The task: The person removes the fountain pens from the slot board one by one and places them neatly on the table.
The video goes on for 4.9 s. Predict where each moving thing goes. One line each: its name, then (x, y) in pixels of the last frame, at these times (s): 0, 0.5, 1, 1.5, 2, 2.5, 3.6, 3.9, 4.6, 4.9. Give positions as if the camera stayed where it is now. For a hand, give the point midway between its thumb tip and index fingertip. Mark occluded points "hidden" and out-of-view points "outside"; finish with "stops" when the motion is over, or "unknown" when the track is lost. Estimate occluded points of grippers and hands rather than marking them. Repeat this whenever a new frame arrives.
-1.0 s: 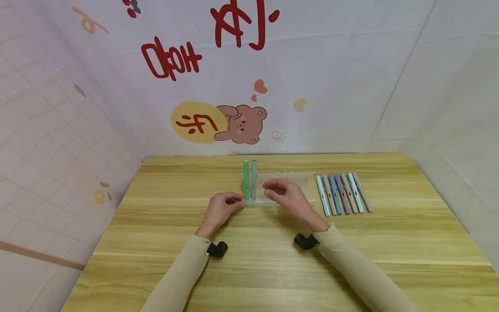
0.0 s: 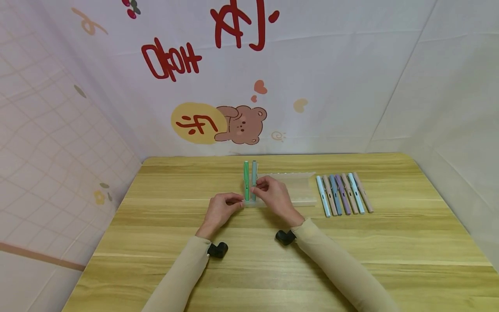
gray-green fountain pen: (254, 180) (254, 180) (256, 178) (266, 175) (282, 173) (300, 171) (333, 168) (343, 171) (363, 173) (369, 181)
right hand: (253, 188) (252, 188) (255, 183) (265, 180) (281, 177) (301, 175) (335, 174) (344, 175) (366, 175) (373, 182)

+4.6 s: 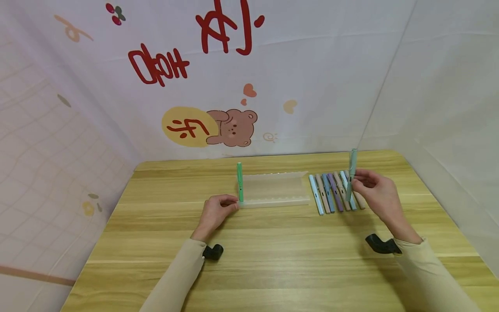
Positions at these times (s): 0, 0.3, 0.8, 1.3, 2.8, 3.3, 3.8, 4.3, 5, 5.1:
gray-green fountain pen: (352, 175) (357, 184) (364, 185) (366, 184) (362, 190) (361, 191) (361, 191) (361, 191) (359, 200) (359, 200)
right hand: (355, 178) (362, 184) (370, 185) (372, 182) (366, 189) (366, 190) (366, 191) (367, 190) (364, 188) (360, 187)

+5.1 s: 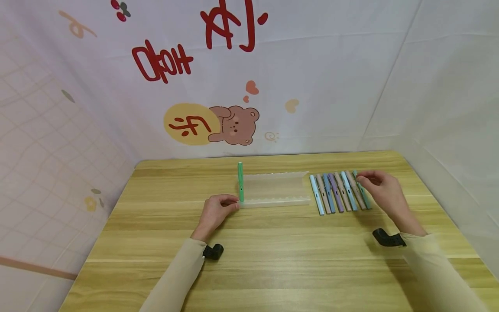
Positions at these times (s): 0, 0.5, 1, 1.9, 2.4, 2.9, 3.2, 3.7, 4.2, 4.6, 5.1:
right hand: (361, 177) (334, 173) (303, 179) (265, 185) (253, 185) (246, 185) (243, 186) (241, 188) (242, 185) (241, 181) (243, 178)

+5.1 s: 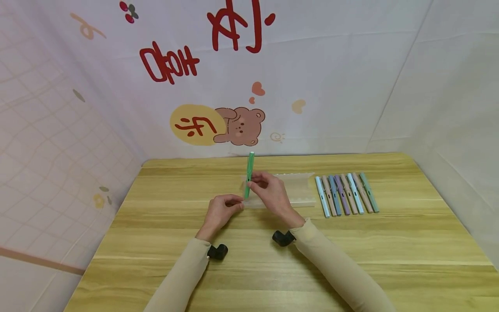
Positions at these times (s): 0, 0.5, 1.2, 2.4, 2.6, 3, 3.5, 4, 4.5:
bright green fountain pen: (249, 175) (256, 172) (271, 170) (307, 166) (314, 166) (329, 166) (342, 165) (356, 166) (370, 168)
right hand: (248, 180) (254, 178) (269, 177) (307, 174) (315, 173) (329, 173) (344, 172) (358, 174) (372, 175)

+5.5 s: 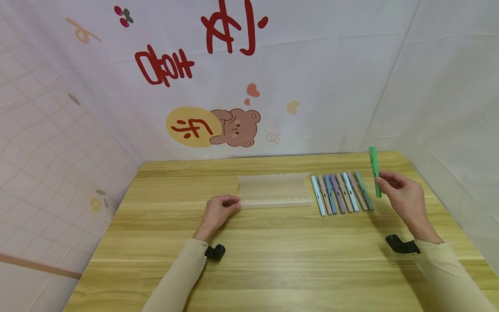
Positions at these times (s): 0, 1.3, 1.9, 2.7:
bright green fountain pen: (376, 172) (376, 184) (372, 189) (372, 189)
right hand: (382, 177) (380, 188) (378, 192) (378, 193)

